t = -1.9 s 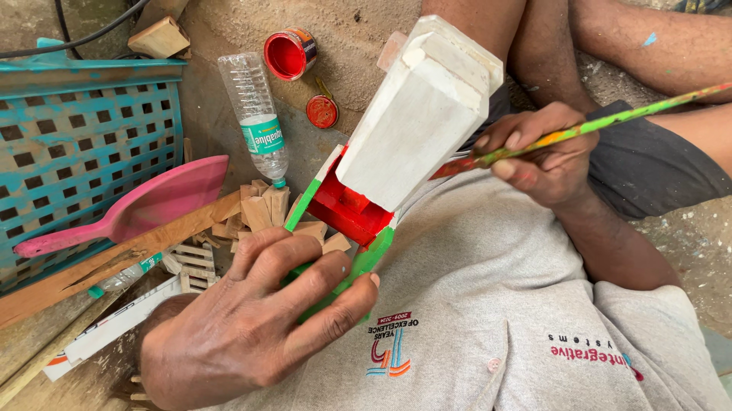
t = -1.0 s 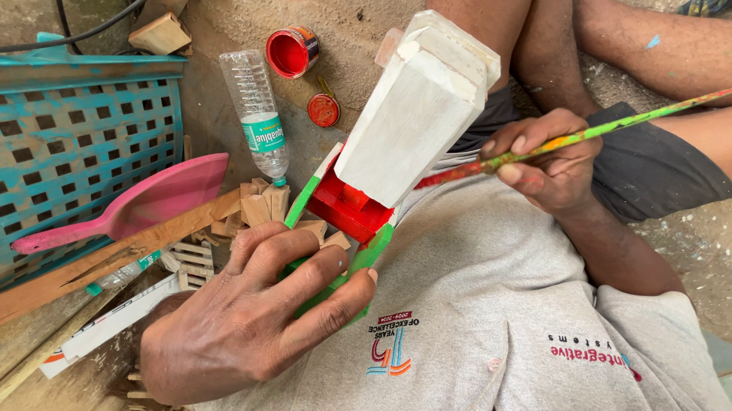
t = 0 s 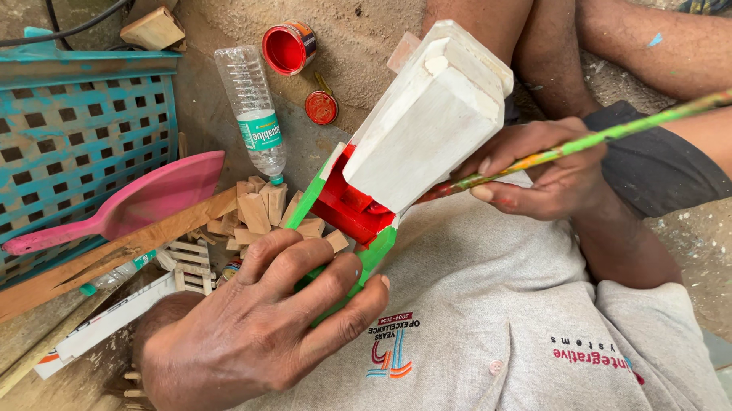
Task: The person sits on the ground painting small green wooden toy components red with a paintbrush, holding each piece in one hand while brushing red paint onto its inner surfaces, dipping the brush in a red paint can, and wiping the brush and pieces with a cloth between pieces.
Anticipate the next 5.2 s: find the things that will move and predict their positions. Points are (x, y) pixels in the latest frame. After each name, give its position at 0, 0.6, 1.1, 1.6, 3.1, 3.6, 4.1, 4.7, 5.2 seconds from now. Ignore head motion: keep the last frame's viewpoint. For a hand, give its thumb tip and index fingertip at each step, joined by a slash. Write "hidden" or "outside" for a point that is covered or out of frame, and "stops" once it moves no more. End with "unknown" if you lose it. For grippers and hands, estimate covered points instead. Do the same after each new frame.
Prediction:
green, white and red wooden toy truck: (377, 183) (378, 185) (384, 189) (389, 191) (385, 188) (379, 184) (365, 165) stops
long green paintbrush with red tip: (555, 153) (567, 203) (575, 194) (580, 210) (548, 283) (557, 270) (557, 234) (554, 234) (529, 227)
left hand: (326, 336)/(381, 283) (335, 334)/(388, 281) (345, 355)/(390, 287) (341, 355)/(391, 300) (355, 333)/(397, 274) (360, 332)/(392, 270) (339, 305)/(385, 249) (328, 293)/(377, 243) (319, 289)/(370, 240)
right hand: (488, 190)/(493, 168) (480, 204)/(499, 182) (485, 202)/(501, 185) (490, 215)/(509, 197) (462, 249)/(477, 227) (473, 244)/(491, 223) (489, 222)/(503, 206) (484, 217)/(499, 205) (463, 214)/(483, 198)

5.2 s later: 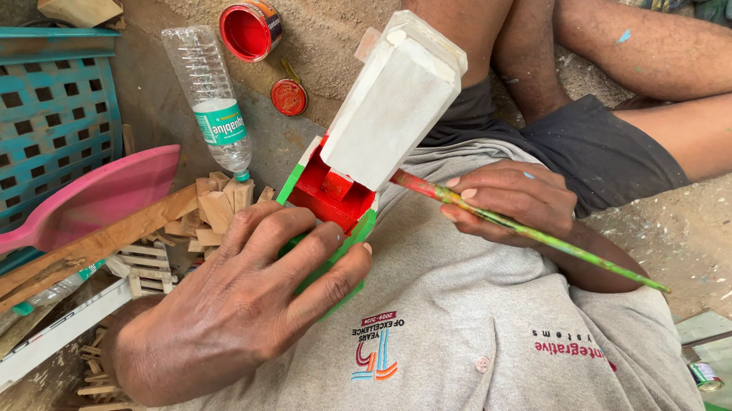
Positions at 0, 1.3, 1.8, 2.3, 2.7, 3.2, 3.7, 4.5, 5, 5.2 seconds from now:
green, white and red wooden toy truck: (352, 166) (352, 159) (345, 153) (432, 166) (569, 217) (673, 154) (696, 118) outside outside outside
long green paintbrush with red tip: (515, 226) (517, 211) (566, 201) outside outside outside outside outside outside outside
left hand: (307, 303)/(362, 250) (309, 298)/(364, 244) (307, 299)/(361, 238) (340, 313)/(433, 261) (437, 338)/(548, 300) (440, 222)/(606, 230) (476, 114)/(611, 155) (535, 133)/outside unknown
right hand: (448, 212)/(470, 197) (460, 200)/(479, 188) (538, 197)/(562, 180) outside outside outside outside outside outside outside

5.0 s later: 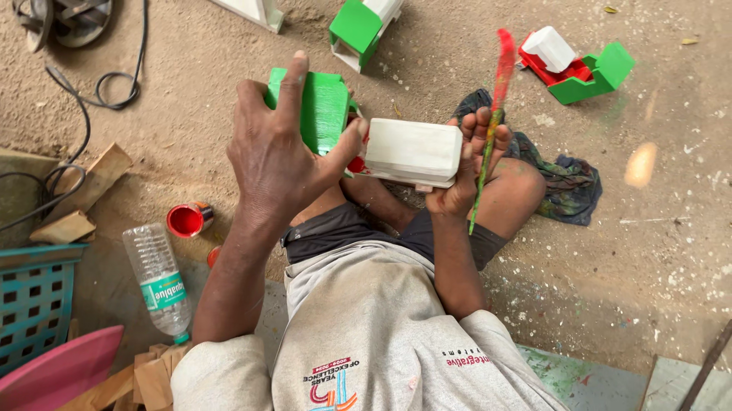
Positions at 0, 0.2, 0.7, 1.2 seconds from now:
green, white and red wooden toy truck: (364, 137) (350, 127) (209, 82) outside
long green paintbrush with red tip: (492, 131) (477, 132) (453, 125) (323, 110)
left hand: (356, 133)/(292, 59) (342, 115)/(290, 42) (191, 138)/(94, 63) outside
right hand: (465, 147)/(497, 125) (460, 153)/(480, 125) (455, 118)/(449, 112) (317, 116)/(312, 108)

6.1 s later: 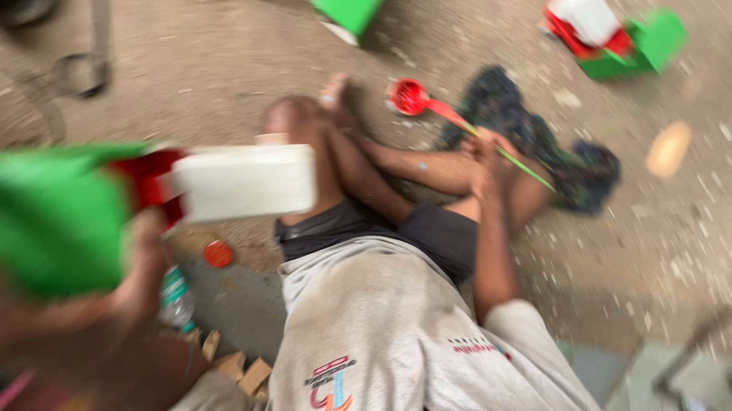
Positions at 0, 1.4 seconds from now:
green, white and red wooden toy truck: (154, 194) (250, 254)
long green paintbrush with red tip: (483, 139) (410, 267)
left hand: (141, 229)/(16, 197) (261, 221)/(155, 173)
right hand: (488, 129)/(483, 126) (369, 240)/(369, 227)

